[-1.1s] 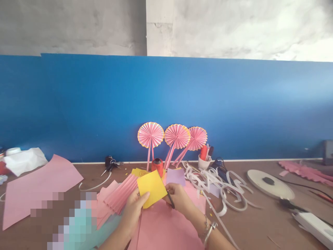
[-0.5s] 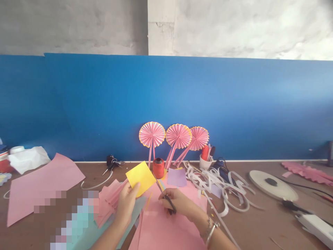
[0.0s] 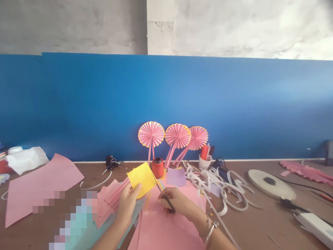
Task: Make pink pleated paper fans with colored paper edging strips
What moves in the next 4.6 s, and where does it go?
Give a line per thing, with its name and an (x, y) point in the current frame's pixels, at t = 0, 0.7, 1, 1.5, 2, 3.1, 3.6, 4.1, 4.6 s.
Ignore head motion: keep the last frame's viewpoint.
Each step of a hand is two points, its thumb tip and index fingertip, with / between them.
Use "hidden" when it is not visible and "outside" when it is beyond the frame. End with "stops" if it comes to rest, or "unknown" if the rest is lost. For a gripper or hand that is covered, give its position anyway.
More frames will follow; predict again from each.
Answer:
folded yellow paper: (142, 180) (142, 179) (142, 180) (142, 179) (142, 180) (147, 183) (150, 187) stops
left hand: (144, 183)/(142, 179) (144, 183)/(142, 179) (143, 183)/(142, 180) (144, 183)/(142, 180) (144, 183)/(143, 180) (148, 187)/(149, 184) (151, 190)/(152, 187) stops
right hand: (160, 203)/(160, 203) (160, 203)/(161, 203) (161, 204)/(162, 203) (161, 202)/(163, 203) (161, 203)/(163, 202) (159, 201)/(163, 199) (156, 199)/(162, 197) stops

